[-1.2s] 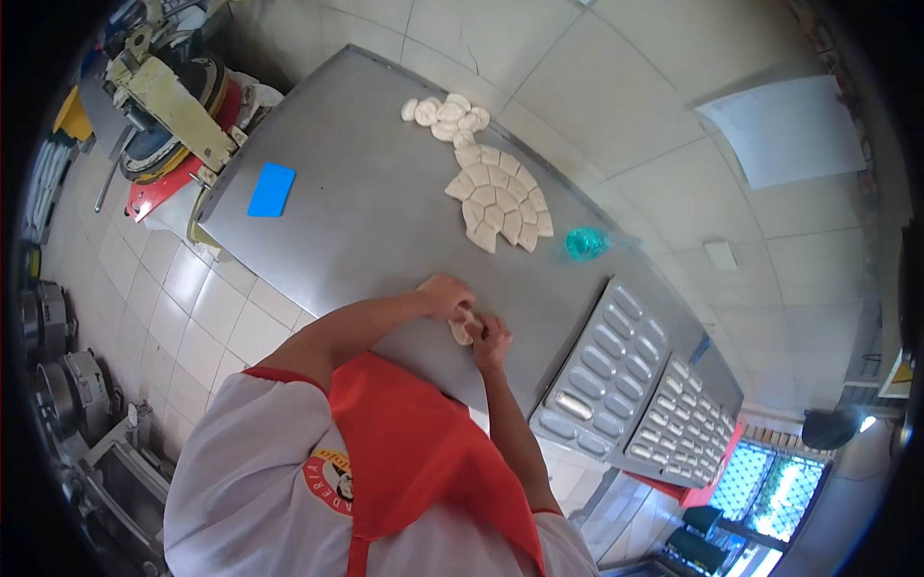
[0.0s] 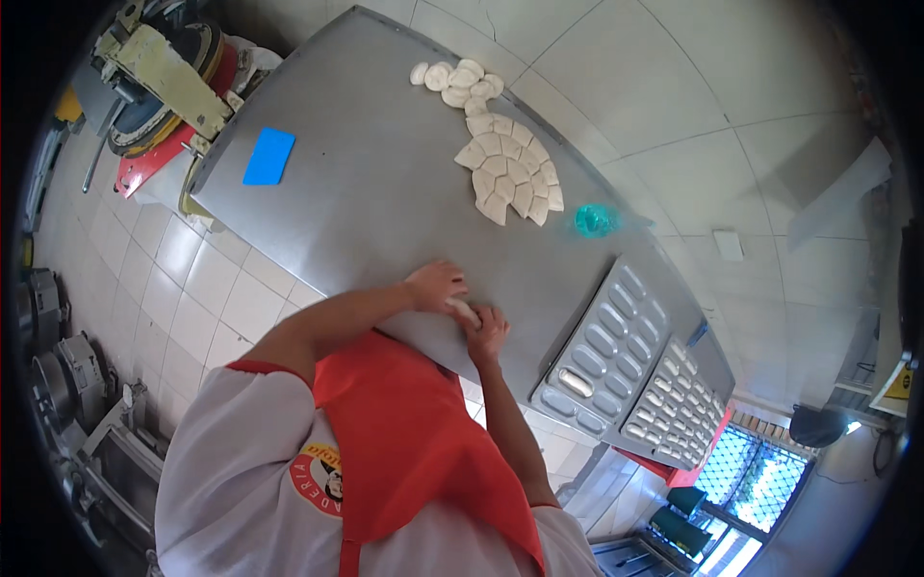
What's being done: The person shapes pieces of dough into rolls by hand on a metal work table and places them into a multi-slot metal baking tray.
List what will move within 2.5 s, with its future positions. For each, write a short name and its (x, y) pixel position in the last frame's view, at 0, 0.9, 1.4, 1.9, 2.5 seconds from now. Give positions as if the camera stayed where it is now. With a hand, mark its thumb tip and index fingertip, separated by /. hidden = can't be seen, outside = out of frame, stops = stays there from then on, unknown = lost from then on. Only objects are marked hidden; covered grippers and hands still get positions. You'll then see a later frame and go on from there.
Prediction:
piece of pale dough: (461, 310) (459, 320) (469, 301) (490, 285) (468, 303)
left hand: (453, 319)/(464, 293) (466, 374)/(481, 330) (483, 322)/(498, 285) (517, 281)/(527, 254) (448, 287)/(455, 274)
right hand: (463, 319)/(476, 299) (431, 338)/(451, 319) (454, 302)/(482, 283) (485, 269)/(514, 248) (459, 296)/(473, 278)

